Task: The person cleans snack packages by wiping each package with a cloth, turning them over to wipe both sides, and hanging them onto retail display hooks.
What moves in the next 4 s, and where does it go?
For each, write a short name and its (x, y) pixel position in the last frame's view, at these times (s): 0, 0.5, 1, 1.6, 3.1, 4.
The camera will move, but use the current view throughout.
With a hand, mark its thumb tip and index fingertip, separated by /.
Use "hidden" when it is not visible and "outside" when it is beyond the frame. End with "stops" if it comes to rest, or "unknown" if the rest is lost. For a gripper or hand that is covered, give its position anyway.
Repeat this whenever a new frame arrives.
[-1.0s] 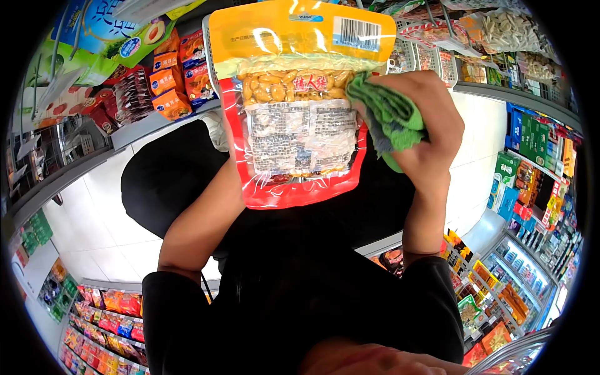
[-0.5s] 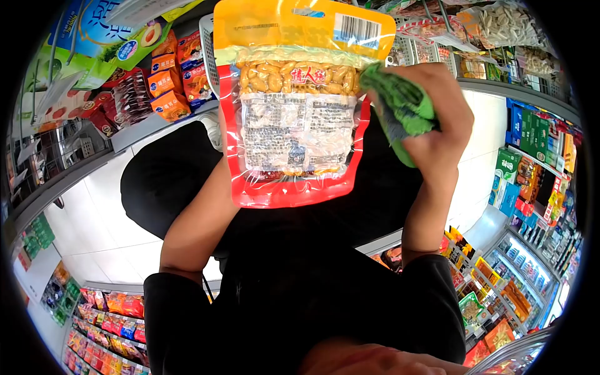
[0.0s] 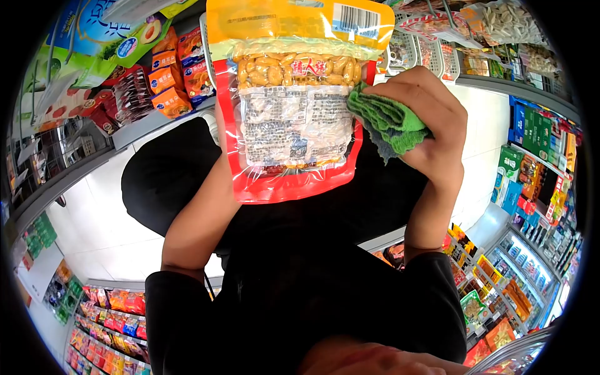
yellow and red peanut snack package: hidden hidden (301, 97) (305, 103) (264, 112) (233, 178)
green cleaning cloth: (387, 122) (379, 121) (367, 118) (349, 111) (369, 111) (325, 161)
right hand: (376, 120)/(373, 88) (367, 119)/(363, 87) (354, 117)/(350, 83) (347, 109)/(329, 75) (363, 84)/(364, 57) (309, 169)/(312, 153)

